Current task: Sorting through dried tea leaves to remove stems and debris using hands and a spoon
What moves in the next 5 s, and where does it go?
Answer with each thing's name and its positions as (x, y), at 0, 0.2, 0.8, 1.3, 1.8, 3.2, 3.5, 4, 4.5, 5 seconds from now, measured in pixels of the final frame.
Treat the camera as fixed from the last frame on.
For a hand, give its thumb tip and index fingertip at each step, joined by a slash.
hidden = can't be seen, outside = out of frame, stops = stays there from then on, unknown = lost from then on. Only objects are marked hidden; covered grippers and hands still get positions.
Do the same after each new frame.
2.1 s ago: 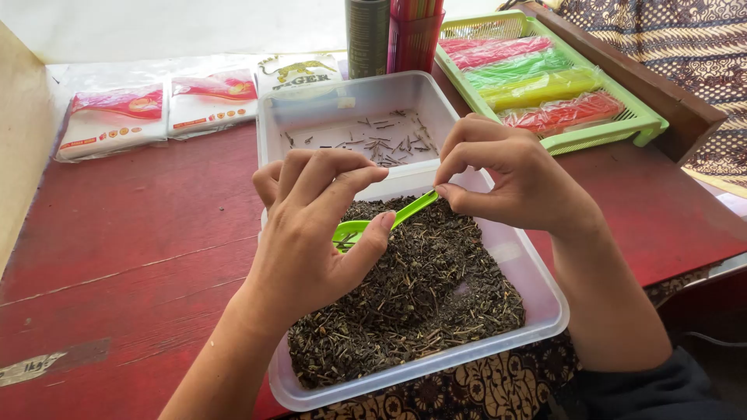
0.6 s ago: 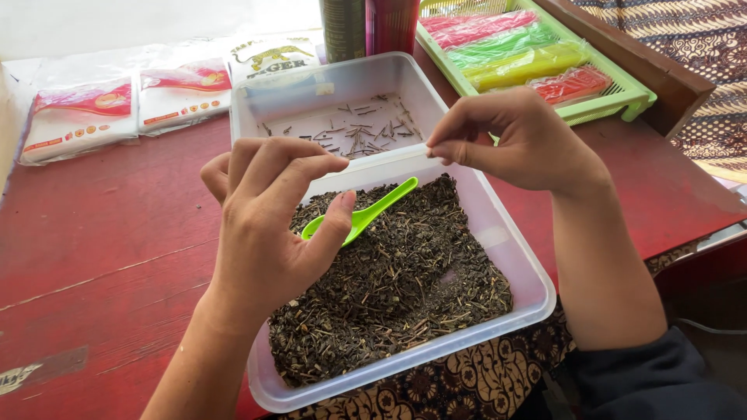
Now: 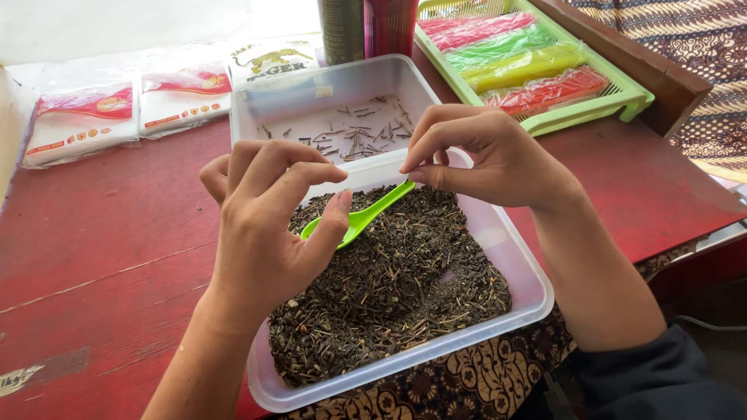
thin tea stem: hidden hidden hidden hidden hidden hidden (432, 264) (410, 171) (402, 181) (408, 162)
left hand: (348, 190)/(345, 186) (347, 190)/(343, 187) (346, 189)/(343, 185) (343, 187)/(343, 187) (348, 189)/(343, 194) stops
right hand: (412, 178)/(404, 170) (410, 181)/(402, 174) (436, 220)/(438, 216) (441, 293)/(424, 298) (443, 281)/(445, 286) (441, 273)/(444, 276) (441, 258)/(438, 264) (415, 167)/(412, 157) (403, 178)/(401, 170) (416, 162)/(416, 163)

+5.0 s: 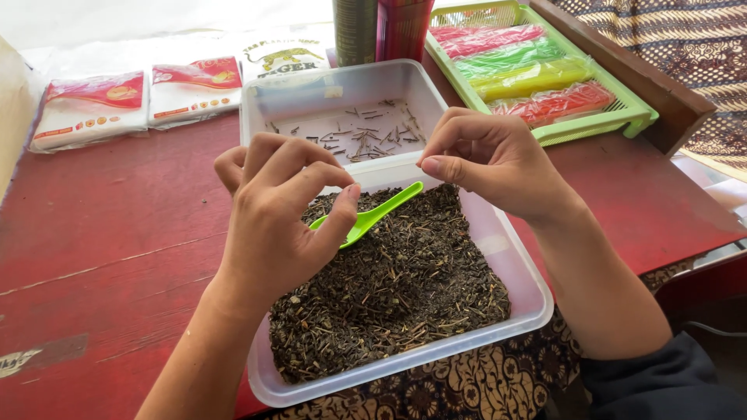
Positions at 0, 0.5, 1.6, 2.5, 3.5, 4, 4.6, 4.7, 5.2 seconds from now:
thin tea stem: hidden hidden hidden hidden (433, 228) (419, 216) (397, 236) (397, 237) (398, 223)
left hand: (355, 186)/(348, 196) (357, 186)/(350, 197) (357, 188)/(349, 202) (357, 187)/(351, 200) (354, 188)/(348, 203) (376, 207)/(365, 205) (399, 239)/(390, 231) (399, 237)/(388, 231) (398, 227)/(388, 226)
right hand: (425, 166)/(425, 167) (416, 306)/(405, 310) (420, 300)/(422, 300) (426, 298)/(435, 297) (447, 227)/(439, 225) (424, 227)/(440, 216) (401, 239)/(418, 230) (401, 238)/(418, 231) (403, 225)/(412, 221)

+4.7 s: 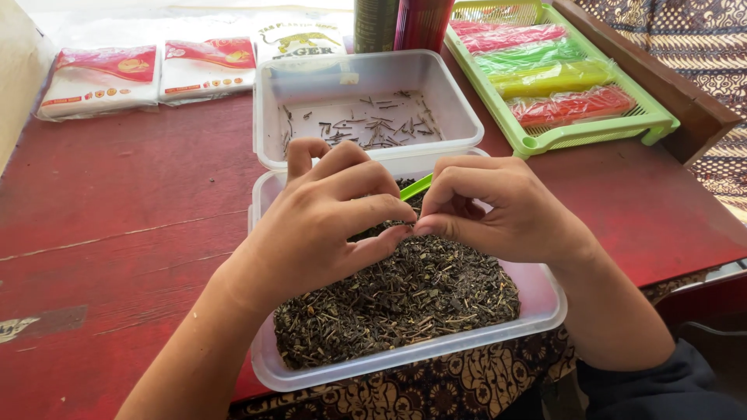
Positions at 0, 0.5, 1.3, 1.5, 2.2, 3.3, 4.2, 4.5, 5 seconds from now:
thin tea stem: (413, 226) (416, 212) (440, 174) (439, 173) hidden hidden hidden hidden hidden
left hand: (415, 226)/(405, 220) (415, 216)/(404, 214) (396, 204)/(388, 192) (396, 205)/(387, 192) (383, 189)/(374, 200) (348, 158)/(335, 188) (352, 166)/(330, 201) (352, 167)/(333, 200) (358, 171)/(333, 199)
right hand: (416, 229)/(434, 222) (420, 214)/(430, 211) (447, 168)/(455, 177) (446, 167)/(451, 174) (457, 190)/(463, 192) (443, 281)/(449, 279) (427, 293)/(433, 294) (423, 294)/(430, 294) (432, 295)/(439, 293)

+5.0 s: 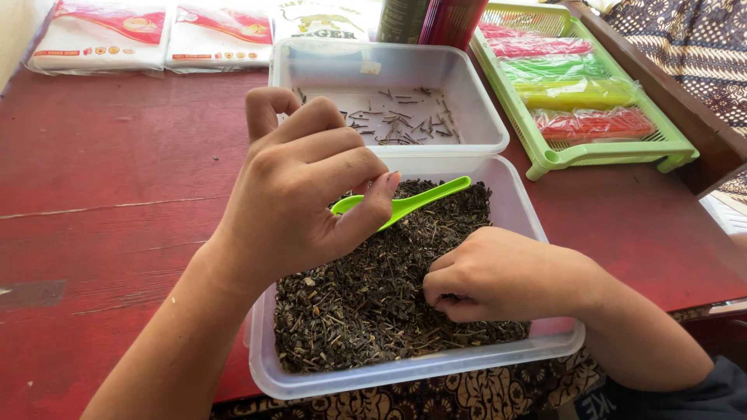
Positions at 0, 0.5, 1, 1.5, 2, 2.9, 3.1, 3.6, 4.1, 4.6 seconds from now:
thin tea stem: hidden hidden (481, 234) (469, 170) (463, 177) (433, 217) (435, 221) (436, 220) hidden hidden
left hand: (395, 168)/(363, 196) (390, 164)/(361, 198) (391, 167)/(364, 197) (389, 168)/(365, 194) (396, 173)/(371, 196) (432, 221)/(420, 218) (433, 221)/(418, 224) (434, 223)/(422, 227) (426, 205)/(419, 207) (419, 206)/(406, 182)
right hand: (442, 305)/(449, 304) (470, 292)/(468, 297) (493, 235)/(495, 216) (474, 169)/(479, 162) (468, 174)/(467, 169) (440, 222)/(436, 211) (442, 226)/(437, 214) (444, 221)/(446, 219) (456, 224)/(462, 221) (467, 174)/(473, 180)

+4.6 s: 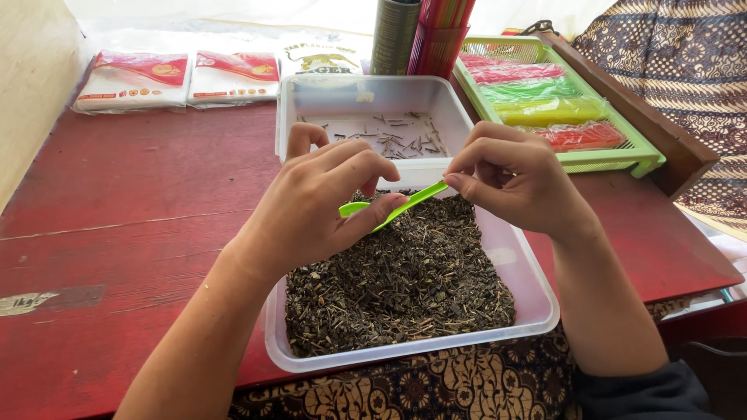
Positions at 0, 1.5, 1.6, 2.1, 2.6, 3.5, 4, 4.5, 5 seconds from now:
left hand: (404, 201)/(393, 183) (388, 191)/(373, 183) (388, 189)/(372, 183) (385, 187)/(368, 181) (384, 185)/(367, 179) (382, 185)/(363, 180) (382, 185)/(363, 180) (376, 181)/(363, 186) (377, 181)/(361, 184)
right hand: (446, 178)/(451, 182) (398, 275)/(389, 254) (397, 278)/(386, 256) (396, 284)/(389, 265) (398, 282)/(390, 262) (398, 298)/(394, 273) (400, 307)/(404, 290) (404, 293)/(400, 293) (410, 290)/(413, 292)

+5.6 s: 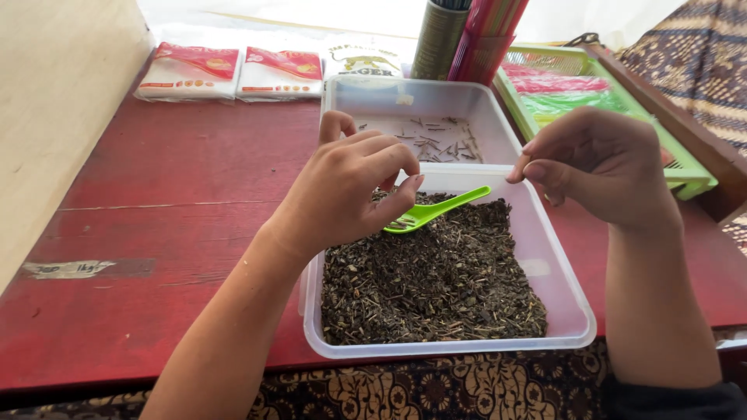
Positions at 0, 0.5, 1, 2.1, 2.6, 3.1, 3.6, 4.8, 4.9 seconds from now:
thin tea stem: (514, 178) (505, 183) (490, 182) hidden hidden hidden hidden hidden hidden
thin tea stem: hidden hidden hidden hidden (481, 219) (495, 174) (491, 182) hidden hidden
right hand: (529, 173)/(531, 154) (512, 184)/(509, 174) (493, 183)/(490, 180) (482, 233)/(477, 238) (489, 218)/(493, 219) (502, 175)/(498, 171) (498, 181)/(507, 179) (459, 208)/(458, 204) (457, 214)/(464, 213)

